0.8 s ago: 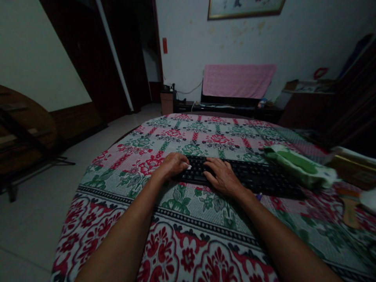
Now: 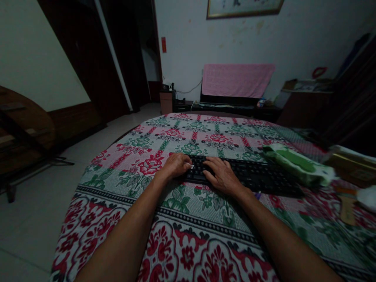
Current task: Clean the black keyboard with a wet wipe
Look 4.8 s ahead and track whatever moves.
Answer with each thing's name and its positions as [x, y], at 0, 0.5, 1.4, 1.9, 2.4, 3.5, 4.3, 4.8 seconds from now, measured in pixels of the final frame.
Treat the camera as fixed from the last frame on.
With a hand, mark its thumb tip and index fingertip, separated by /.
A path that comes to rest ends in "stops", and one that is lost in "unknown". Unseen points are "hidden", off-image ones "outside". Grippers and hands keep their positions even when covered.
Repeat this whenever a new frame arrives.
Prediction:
white wet wipe: [192, 167] [193, 167] [196, 166] [199, 166] [199, 166] [197, 171] [196, 168] [191, 168]
left hand: [189, 166]/[191, 165] [191, 166]/[192, 165] [193, 165]/[194, 164] [196, 165]/[197, 164] [197, 165]/[197, 164] [194, 169]/[195, 169] [193, 167]/[194, 167] [189, 167]/[189, 167]

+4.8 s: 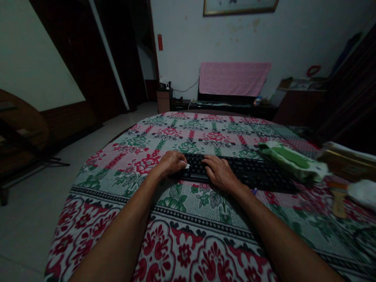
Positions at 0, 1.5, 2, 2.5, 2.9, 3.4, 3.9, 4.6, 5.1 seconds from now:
white wet wipe: [187, 166] [194, 169] [193, 170] [193, 168] [191, 170] [190, 169] [187, 169] [182, 168] [179, 170]
left hand: [186, 165]/[186, 166] [191, 168]/[191, 167] [190, 168]/[191, 167] [191, 168]/[190, 168] [190, 169]/[190, 168] [187, 169]/[187, 169] [185, 168]/[184, 168] [180, 167]/[180, 167] [176, 169]/[176, 169]

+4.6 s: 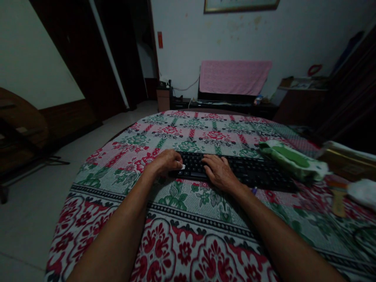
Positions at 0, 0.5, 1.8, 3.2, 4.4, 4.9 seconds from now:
white wet wipe: [183, 167] [180, 168] [176, 165] stops
left hand: [180, 166]/[180, 166] [177, 167]/[176, 167] [173, 165]/[172, 166] [172, 166]/[173, 167] [172, 166]/[172, 167] [171, 164]/[171, 165]
right hand: [207, 167]/[201, 162] [206, 167]/[201, 163] [206, 167]/[201, 163] [206, 167]/[200, 163] [219, 185]/[215, 158] [216, 182]/[213, 159]

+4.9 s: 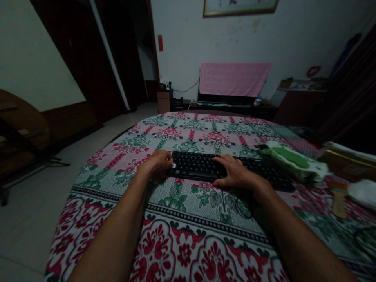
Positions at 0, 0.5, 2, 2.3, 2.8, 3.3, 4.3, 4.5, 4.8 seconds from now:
white wet wipe: [173, 166] hidden hidden [173, 172] [175, 171] [177, 169] [180, 170] [179, 168] [180, 171]
right hand: [216, 184]/[213, 160] [209, 175]/[209, 159] stops

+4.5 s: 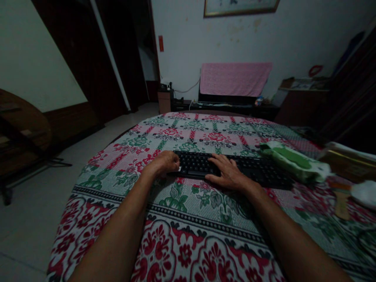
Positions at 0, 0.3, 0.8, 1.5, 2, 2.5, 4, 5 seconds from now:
white wet wipe: [180, 168] [180, 172] [183, 169] [186, 172] [186, 172] [185, 170] [187, 164] [191, 166]
left hand: [176, 169]/[177, 170] [178, 171]/[179, 172] [180, 168]/[180, 169] [183, 170]/[184, 172] [183, 171]/[184, 172] [180, 169]/[183, 169] [185, 162]/[185, 162] [188, 165]/[189, 165]

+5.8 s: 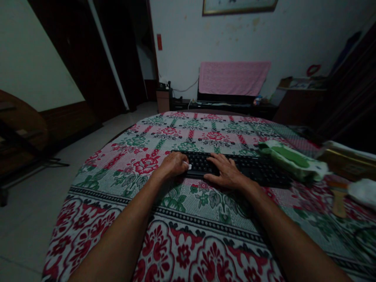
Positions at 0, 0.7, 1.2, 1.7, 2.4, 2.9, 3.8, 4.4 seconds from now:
white wet wipe: [190, 167] [193, 163] [194, 161] [194, 162] [196, 164] [197, 164] [192, 165] [189, 171]
left hand: [186, 166]/[188, 166] [190, 161]/[189, 161] [191, 160]/[191, 160] [192, 161]/[192, 160] [194, 162]/[195, 161] [196, 163]/[196, 161] [190, 165]/[192, 164] [187, 171]/[188, 171]

